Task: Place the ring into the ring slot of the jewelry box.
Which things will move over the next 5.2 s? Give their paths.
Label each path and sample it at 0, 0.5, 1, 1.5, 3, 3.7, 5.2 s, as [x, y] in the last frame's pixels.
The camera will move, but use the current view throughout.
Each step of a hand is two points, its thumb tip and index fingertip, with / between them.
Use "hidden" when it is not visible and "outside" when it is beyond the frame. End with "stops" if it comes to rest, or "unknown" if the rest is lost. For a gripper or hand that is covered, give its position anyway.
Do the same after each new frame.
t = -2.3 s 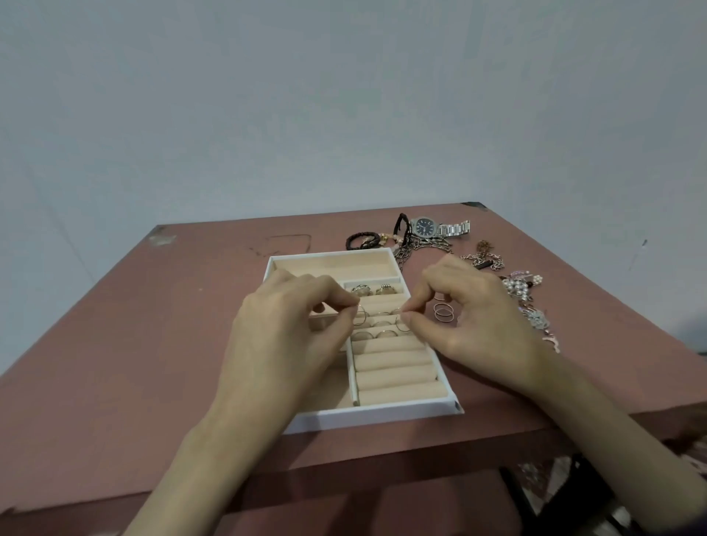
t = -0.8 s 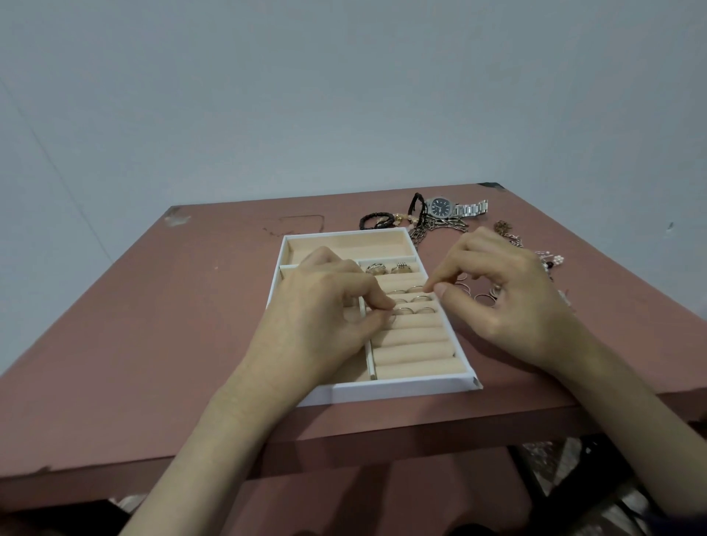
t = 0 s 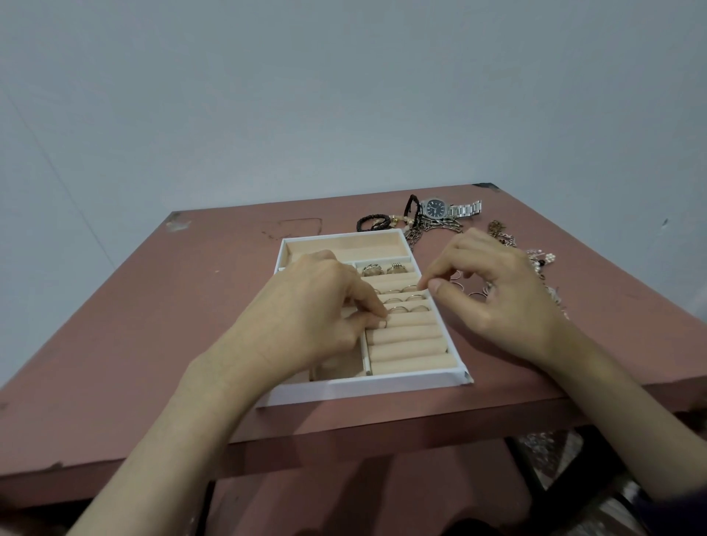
thin silver ring: hidden hidden [453, 274] hidden [467, 249] [477, 240] [426, 302]
thin metal ring: hidden hidden [455, 286] hidden hidden [462, 286] [401, 320]
left hand: [387, 312]/[400, 308] [387, 311]/[400, 315] [404, 278]/[413, 279] [444, 258]/[457, 262] [469, 288]/[460, 277] [473, 289]/[461, 278] [405, 304]/[404, 310]
right hand: [431, 278]/[424, 290] [435, 276]/[427, 284] [470, 248]/[458, 255] [442, 269]/[440, 262] [450, 246]/[475, 252] [468, 237]/[489, 240] [421, 306]/[448, 298]

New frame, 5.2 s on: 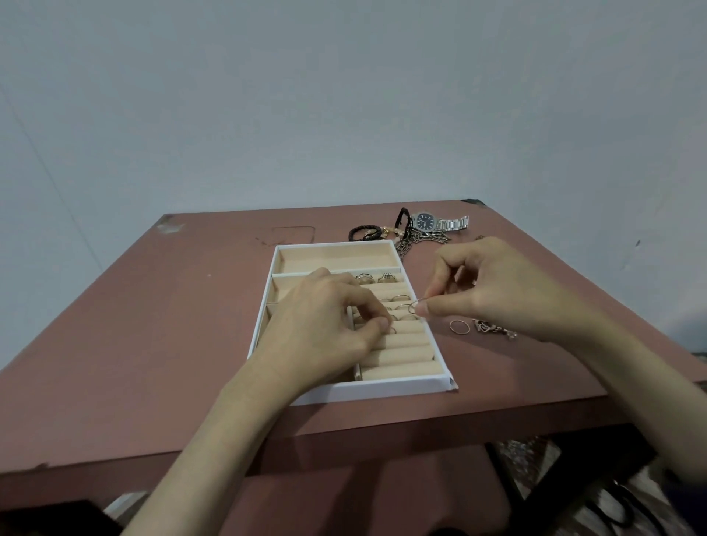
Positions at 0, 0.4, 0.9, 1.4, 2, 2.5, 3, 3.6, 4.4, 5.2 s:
thin silver ring: [415, 311] [408, 326] [407, 326] [404, 329] [403, 328] hidden hidden hidden [412, 317] hidden
thin silver ring: [442, 302] [442, 302] [442, 302] [442, 302] [442, 302] [442, 302] [442, 302] [447, 302] [385, 304] [380, 342]
thin silver ring: hidden hidden hidden hidden hidden hidden hidden [464, 276] [420, 283] [397, 312]
left hand: [395, 313]/[394, 318] [396, 318]/[397, 317] [397, 317]/[397, 316] [394, 316]/[400, 309] [396, 318]/[399, 310] [423, 282]/[429, 278] [454, 279]/[450, 273] [449, 302]/[447, 289] [389, 302]/[386, 297] [387, 334]/[400, 329]
right hand: [410, 314]/[436, 308] [405, 332]/[423, 322] [405, 320]/[405, 329] [405, 321]/[399, 327] [404, 319]/[405, 326] [481, 257]/[469, 257] [466, 267]/[468, 268] [460, 280]/[464, 275] [419, 284]/[417, 280] [393, 311]/[395, 305]

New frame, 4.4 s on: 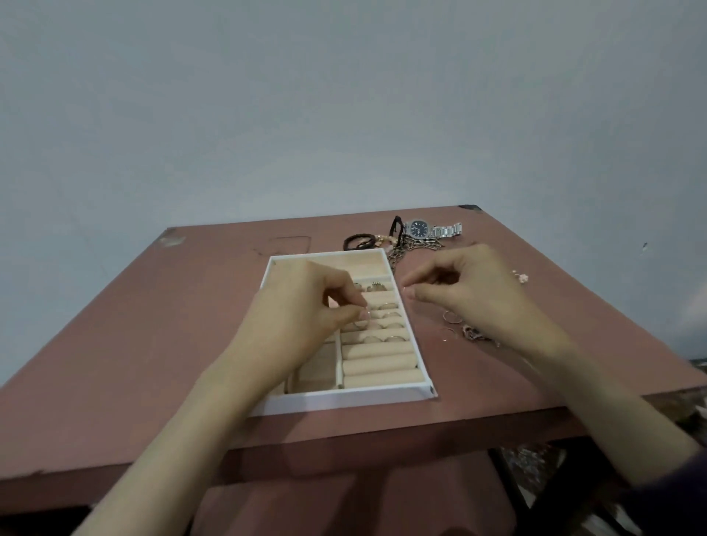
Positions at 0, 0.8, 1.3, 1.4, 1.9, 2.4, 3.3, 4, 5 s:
thin silver ring: [367, 314] [362, 351] [357, 354] [358, 354] [357, 353] [355, 354] [358, 356] hidden hidden
thin silver ring: [404, 292] [383, 320] [380, 341] [380, 343] [375, 348] [377, 350] [380, 352] hidden hidden
thin silver ring: [446, 335] [446, 335] [446, 335] [446, 335] [446, 335] [446, 335] [446, 335] [446, 335] [446, 320]
left hand: [372, 311]/[369, 307] [367, 343]/[381, 338] [361, 339]/[370, 340] [365, 336]/[371, 340] [356, 347]/[366, 348] [348, 350]/[361, 351] [346, 347]/[376, 330] [462, 331]/[458, 313] [456, 326]/[448, 309]
right hand: [403, 293]/[400, 289] [375, 320]/[376, 314] [373, 342]/[373, 337] [373, 343]/[373, 337] [378, 344]/[357, 342] [382, 340]/[355, 342] [400, 324]/[370, 346] [494, 280]/[467, 279] [448, 320]/[450, 313]

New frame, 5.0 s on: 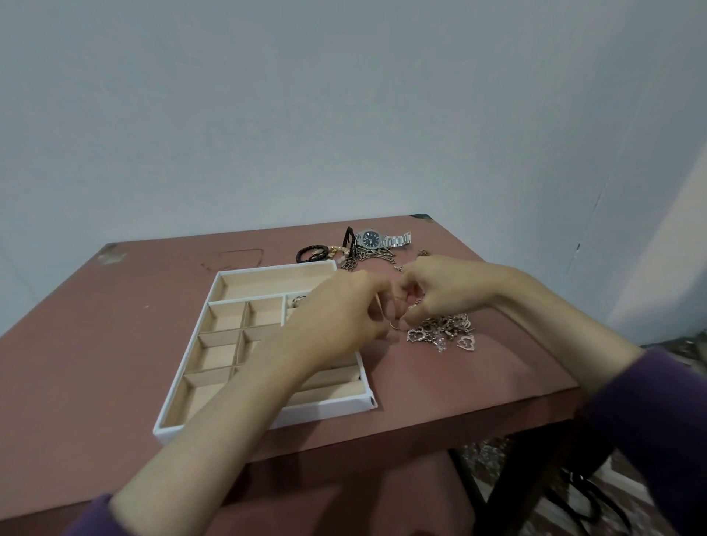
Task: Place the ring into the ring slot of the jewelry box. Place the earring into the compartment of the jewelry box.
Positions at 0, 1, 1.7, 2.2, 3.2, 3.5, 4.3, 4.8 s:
thin silver ring: [391, 329] [308, 363] [316, 365] [329, 375] [328, 381] [334, 377] stops
thin silver ring: [400, 324] [342, 359] [346, 363] [352, 356] stops
left hand: [401, 334]/[392, 318] [314, 353]/[315, 353] [318, 360]/[322, 362] [334, 377]/[332, 371] [328, 373]/[344, 368] [215, 305]/[220, 277] [223, 306]/[228, 278] [427, 297]/[441, 289]
right hand: [395, 329]/[397, 321] [338, 356]/[341, 350] [334, 362]/[335, 362] [337, 298]/[333, 302] [344, 302]/[336, 300] [344, 309]/[336, 298] [360, 302]/[346, 290] [474, 273]/[450, 267]

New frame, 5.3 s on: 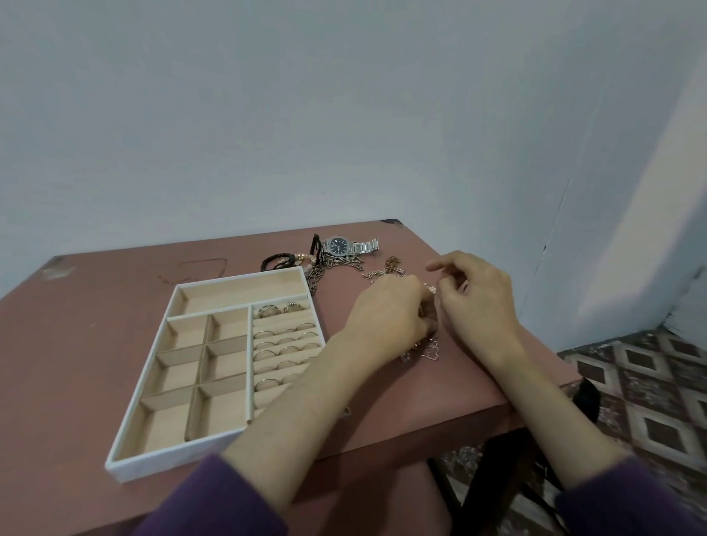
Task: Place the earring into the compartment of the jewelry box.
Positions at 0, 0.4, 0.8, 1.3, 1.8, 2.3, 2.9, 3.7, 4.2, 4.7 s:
silver leaf-shaped earring: [426, 327] [398, 286] [323, 279] [178, 301] [195, 332] [189, 340] stops
silver leaf-shaped earring: hidden [380, 331] [372, 333] [274, 286] [212, 287] [180, 325] [176, 342] [186, 339] [192, 337] [192, 337]
left hand: [434, 320]/[433, 319] [400, 274]/[401, 280] [317, 265]/[322, 269] [176, 284]/[178, 293] [195, 319]/[191, 325] [134, 305]/[150, 298] [129, 303]/[146, 297] [251, 288]/[269, 284] [392, 318]/[391, 313] [410, 322]/[421, 320]
right hand: [448, 275]/[426, 267] [433, 277]/[412, 272] [364, 330]/[369, 328] [274, 275]/[274, 286] [206, 275]/[208, 286] [168, 314]/[176, 318] [160, 342]/[156, 341] [320, 282]/[302, 285] [426, 282]/[404, 279] [427, 283]/[406, 281]

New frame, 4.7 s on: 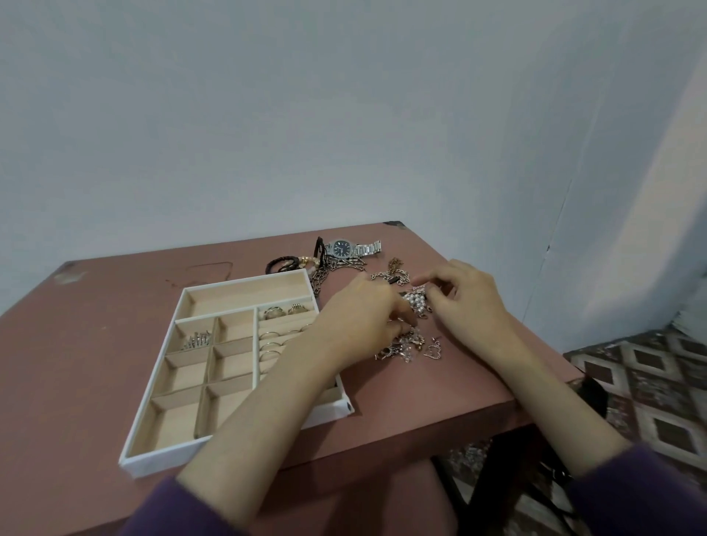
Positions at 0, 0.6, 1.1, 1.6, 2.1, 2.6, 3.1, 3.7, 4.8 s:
long chain earring with crystal: [413, 326] [395, 279] [376, 247] [422, 260] [410, 225] [336, 205] [208, 245] [201, 296] [206, 339]
hoop earring with pearl flower: [380, 316] [380, 316] [380, 316] [380, 316] [377, 315] [287, 269] [183, 319] [178, 330] [189, 357]
left hand: [412, 322]/[423, 320] [394, 267]/[393, 272] [372, 230]/[374, 235] [373, 277]/[377, 278] [379, 308]/[360, 315] [275, 253]/[288, 257] [173, 310]/[184, 308] [167, 320]/[176, 320] [183, 339]/[188, 348]
right hand: [429, 284]/[408, 282] [428, 286]/[406, 284] [373, 299]/[369, 293] [409, 238]/[405, 246] [406, 192]/[401, 199] [323, 163]/[318, 173] [199, 187]/[200, 198] [209, 262]/[212, 272] [260, 287]/[254, 290]

